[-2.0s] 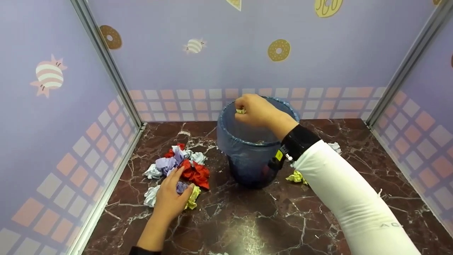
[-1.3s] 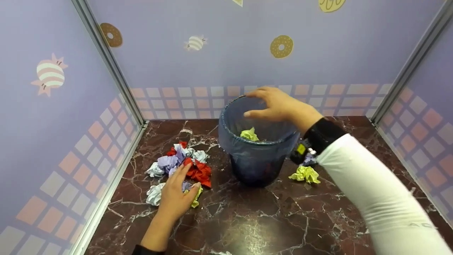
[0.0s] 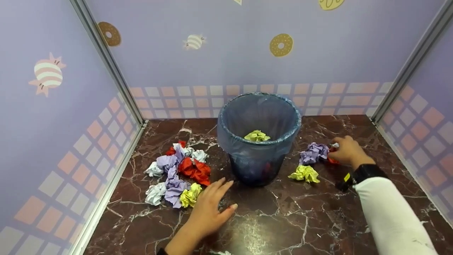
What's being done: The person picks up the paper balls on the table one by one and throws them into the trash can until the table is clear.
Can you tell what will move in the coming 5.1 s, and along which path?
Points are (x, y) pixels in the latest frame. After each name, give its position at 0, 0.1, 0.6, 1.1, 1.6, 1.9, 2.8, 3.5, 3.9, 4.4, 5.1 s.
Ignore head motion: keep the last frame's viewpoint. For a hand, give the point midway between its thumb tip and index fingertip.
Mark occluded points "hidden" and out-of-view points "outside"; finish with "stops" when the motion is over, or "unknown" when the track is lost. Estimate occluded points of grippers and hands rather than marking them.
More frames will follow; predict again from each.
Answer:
red paper ball: (332, 156) (332, 152) (330, 159) hidden hidden hidden (350, 146) (353, 106) (315, 90) (264, 93) (241, 110)
left hand: (232, 190) (232, 191) (232, 192) (231, 192) (231, 192) (233, 191) (230, 186) (213, 182) (200, 184) (193, 186) (189, 187)
right hand: (326, 145) (326, 149) (326, 158) (330, 159) (330, 159) (330, 162) (344, 145) (343, 109) (311, 93) (262, 96) (234, 112)

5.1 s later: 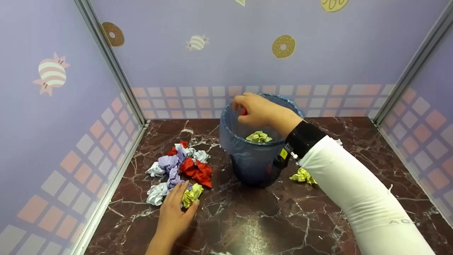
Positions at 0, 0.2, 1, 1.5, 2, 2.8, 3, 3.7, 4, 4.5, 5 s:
red paper ball: (243, 111) (244, 115) (244, 135) stops
pale blue-white paper ball: (338, 142) (338, 142) (338, 142) (338, 142) (334, 143) hidden hidden (345, 137) (342, 115) (314, 83) (266, 98)
left hand: (191, 188) (191, 187) (232, 189) (261, 207) (262, 214) (260, 214) (260, 214) (252, 203) (241, 192) (209, 171) (197, 170)
right hand: (236, 112) (232, 111) (294, 83) (324, 113) (328, 140) (335, 156) (336, 157) (337, 139) (333, 118) (306, 88) (262, 102)

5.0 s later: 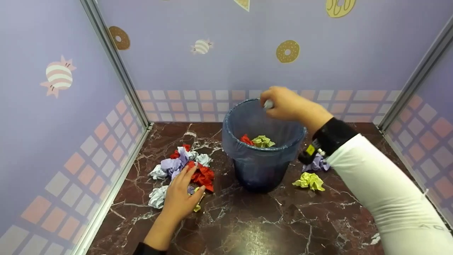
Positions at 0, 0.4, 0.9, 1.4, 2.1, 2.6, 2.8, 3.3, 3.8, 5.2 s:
pale blue-white paper ball: (269, 104) (259, 115) (257, 122) hidden hidden hidden hidden hidden hidden hidden
purple paper ball: (323, 162) (323, 162) (323, 162) (323, 162) (323, 162) (323, 162) (321, 152) (325, 159) hidden (352, 99)
left hand: (199, 174) (197, 175) (199, 176) (207, 178) (241, 199) (249, 210) (248, 211) (247, 212) (247, 212) (220, 192)
right hand: (265, 107) (256, 117) (251, 121) (258, 111) (313, 104) (318, 142) (317, 149) (321, 155) (324, 161) (343, 102)

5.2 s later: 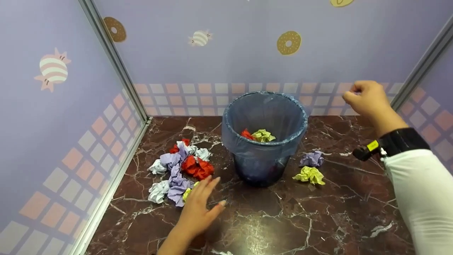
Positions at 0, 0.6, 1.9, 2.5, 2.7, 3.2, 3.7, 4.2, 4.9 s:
purple paper ball: (355, 92) (284, 93) hidden hidden hidden hidden hidden hidden hidden
purple paper ball: (311, 159) (311, 159) (311, 159) (311, 159) (311, 159) (311, 159) (308, 157) (313, 158) (325, 154)
left hand: (220, 186) (200, 186) (197, 188) (226, 188) (235, 193) (254, 207) (253, 208) (248, 207) (246, 206)
right hand: (345, 95) (276, 97) (252, 117) (301, 89) (317, 96) (307, 137) (302, 156) (310, 155) (319, 158)

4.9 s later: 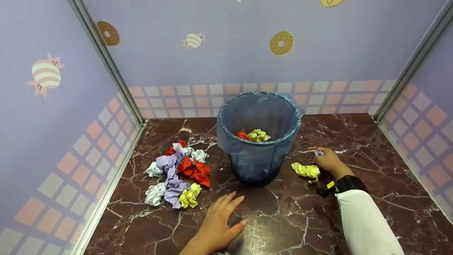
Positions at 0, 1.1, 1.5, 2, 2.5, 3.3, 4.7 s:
purple paper ball: (320, 152) (339, 148) (345, 115) (303, 85) (256, 110) (271, 140) (271, 140)
left hand: (243, 206) (234, 201) (220, 196) (197, 189) (180, 192) (177, 194) (238, 204)
right hand: (314, 156) (330, 150) (334, 117) (290, 90) (256, 112) (245, 110) (295, 139)

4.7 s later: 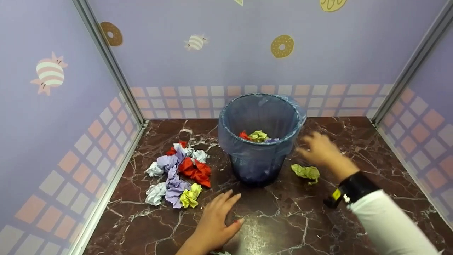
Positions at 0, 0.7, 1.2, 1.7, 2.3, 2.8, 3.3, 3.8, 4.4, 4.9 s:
yellow paper ball: (306, 172) (298, 171) (298, 172) (298, 172) (303, 164) (320, 128) (310, 91) (265, 98) (260, 104) (261, 140)
left hand: (239, 204) (237, 206) (234, 204) (234, 204) (230, 198) (221, 191) (204, 184) (193, 186) (190, 187) (194, 180)
right hand: (295, 140) (295, 169) (296, 172) (297, 175) (302, 164) (316, 131) (306, 93) (264, 97) (251, 102) (269, 101)

